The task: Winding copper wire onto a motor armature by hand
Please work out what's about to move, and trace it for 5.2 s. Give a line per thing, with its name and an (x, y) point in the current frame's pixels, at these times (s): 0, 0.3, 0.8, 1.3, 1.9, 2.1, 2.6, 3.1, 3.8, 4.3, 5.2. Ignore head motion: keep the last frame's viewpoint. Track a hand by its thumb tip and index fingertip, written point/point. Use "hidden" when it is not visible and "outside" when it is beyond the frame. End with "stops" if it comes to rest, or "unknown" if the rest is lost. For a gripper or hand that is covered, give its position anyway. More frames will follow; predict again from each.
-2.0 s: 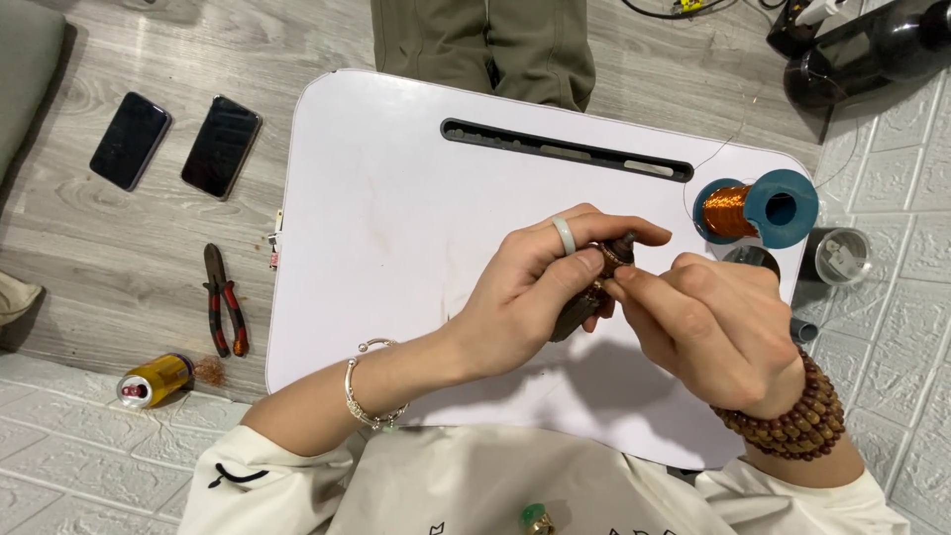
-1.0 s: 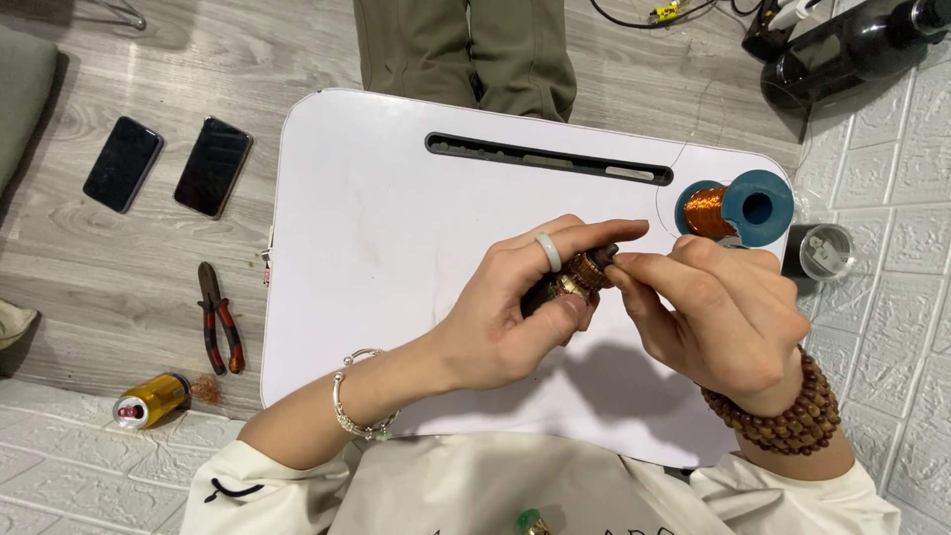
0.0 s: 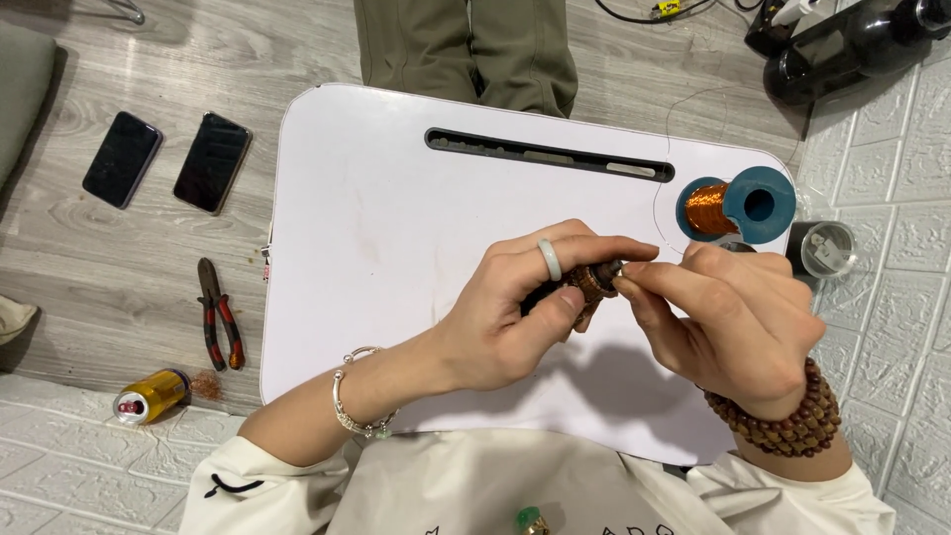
dark motor armature: (572, 287) (564, 292) (560, 294) (564, 295) (562, 289) (562, 286) (560, 279) (550, 253) (593, 237) (582, 236) (591, 221)
thin copper wire strand: (660, 181) (655, 186) (656, 184) (661, 185) (634, 202) (629, 197) (640, 201) (698, 184) (851, 140) (833, 142) hidden
left hand: (577, 300)/(640, 255) (574, 311)/(625, 271) (583, 306)/(630, 270) (589, 317)/(641, 253) (586, 300)/(616, 225) (586, 298)/(615, 230) (583, 294)/(617, 246) (571, 266)/(598, 228) (569, 204)/(604, 137) (578, 211)/(606, 146) (609, 233)/(641, 175)
right hand: (627, 261)/(640, 272) (620, 270)/(635, 280) (619, 271)/(636, 281) (626, 267)/(634, 275) (620, 300)/(625, 291) (619, 304)/(624, 292) (612, 291)/(613, 287) (593, 282)/(597, 269) (610, 248)/(621, 250) (608, 252)/(603, 260) (601, 249)/(616, 246)

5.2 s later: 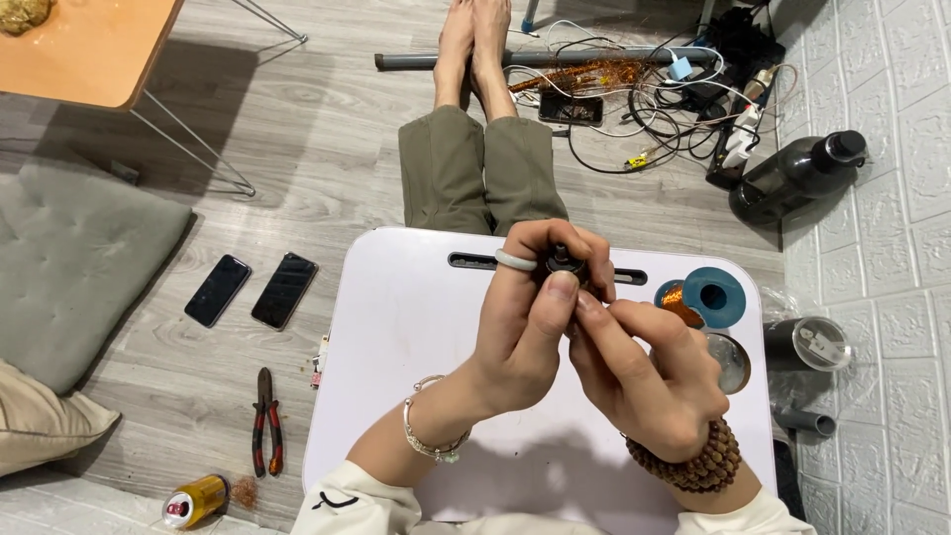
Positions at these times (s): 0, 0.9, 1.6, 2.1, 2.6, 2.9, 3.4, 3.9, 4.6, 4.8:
dark motor armature: (560, 276) (581, 295) (594, 300) (606, 292) (604, 289) (614, 300) (593, 297) (601, 287) (581, 288) (570, 273)
thin copper wire strand: hidden hidden hidden hidden hidden hidden (697, 239) (666, 265) (678, 251) (683, 241)
left hand: (572, 283)/(583, 250) (576, 299)/(609, 265) (601, 302)/(639, 264) (607, 303)/(644, 268) (608, 303)/(634, 256) (615, 314)/(646, 276) (621, 303)/(650, 272) (613, 303)/(646, 263) (605, 295)/(617, 268) (592, 283)/(599, 257)
right hand: (582, 308)/(585, 299) (589, 322)/(594, 313) (656, 292)/(660, 286) (627, 326)/(636, 293) (629, 304)/(627, 287) (634, 305)/(640, 292) (642, 286)/(652, 285) (671, 272)/(683, 268) (718, 242)/(733, 238) (744, 223)/(755, 222)

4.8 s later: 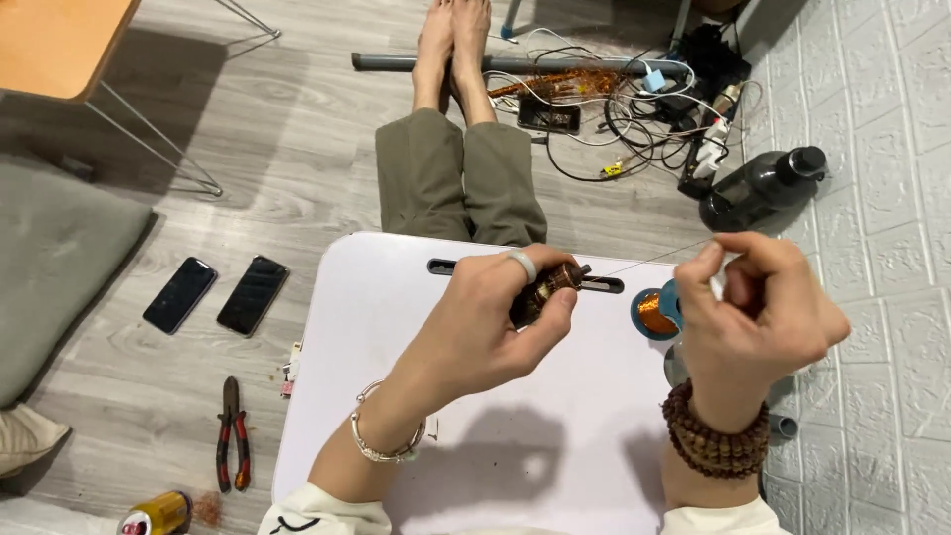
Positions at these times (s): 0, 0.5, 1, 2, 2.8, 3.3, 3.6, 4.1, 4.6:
dark motor armature: (544, 291) (485, 278) (493, 287) (542, 330) (537, 337) (517, 319) (511, 309) (539, 328) (543, 340)
thin copper wire strand: (654, 257) (657, 243) (636, 258) (577, 302) (620, 315) (621, 302) (610, 309) (589, 322) (608, 328)
left hand: (565, 301)/(573, 276) (512, 281)/(515, 251) (517, 297)/(519, 259) (562, 350)/(568, 313) (557, 356)/(576, 326) (536, 338)/(558, 309) (530, 325)/(550, 298) (557, 346)/(578, 308) (562, 359)/(584, 324)
right hand: (711, 241)/(722, 241) (775, 207)/(788, 208) (603, 325)/(731, 241) (569, 337)/(589, 332) (663, 301)/(682, 298) (704, 287)/(726, 281) (654, 310)/(677, 244) (579, 336)/(594, 335) (579, 348)/(593, 355)

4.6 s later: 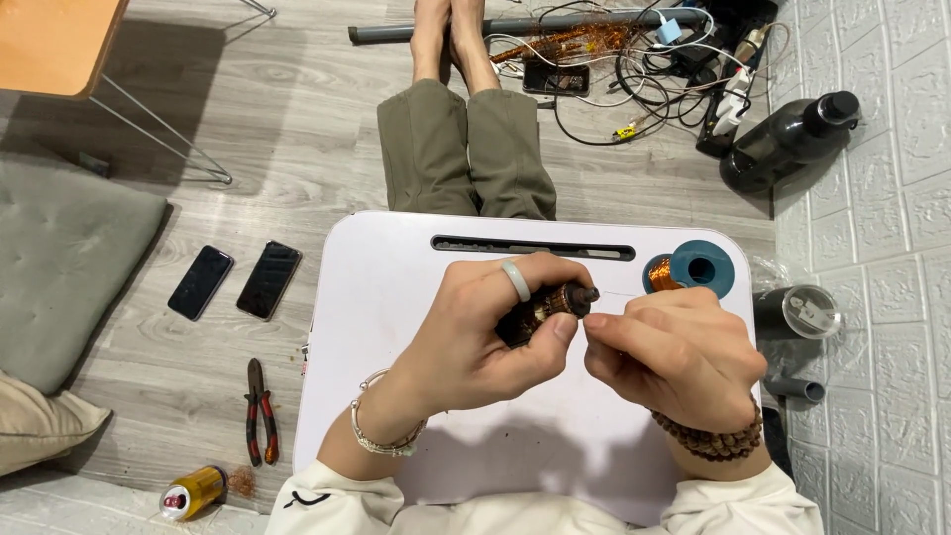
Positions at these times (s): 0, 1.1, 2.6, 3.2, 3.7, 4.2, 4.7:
dark motor armature: (542, 311) (547, 301) (543, 278) (530, 267) (521, 272) (534, 271) (534, 287)
thin copper wire strand: (612, 296) (590, 310) hidden hidden (622, 316) (633, 314) (633, 312)
left hand: (562, 329)/(584, 292) (565, 313)/(591, 288) (559, 279)/(586, 258) (549, 269)/(563, 252) (543, 271)/(560, 264) (545, 262)/(567, 253) (542, 249)/(569, 242)
right hand: (584, 319)/(596, 324) (595, 310)/(603, 307) (568, 324)/(575, 299) (557, 322)/(557, 308) (550, 335)/(546, 323) (560, 323)/(551, 301) (556, 314)/(551, 286)

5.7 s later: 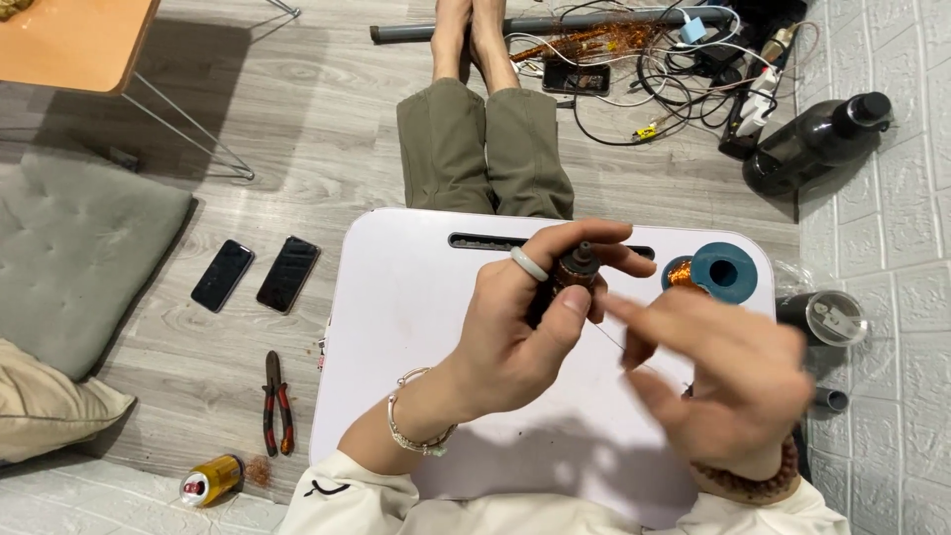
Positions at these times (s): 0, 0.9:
dark motor armature: (565, 282) (603, 309)
thin copper wire strand: (606, 336) (624, 381)
left hand: (581, 290)/(616, 225) (601, 338)/(637, 219)
right hand: (617, 359)/(617, 296) (629, 332)/(623, 281)

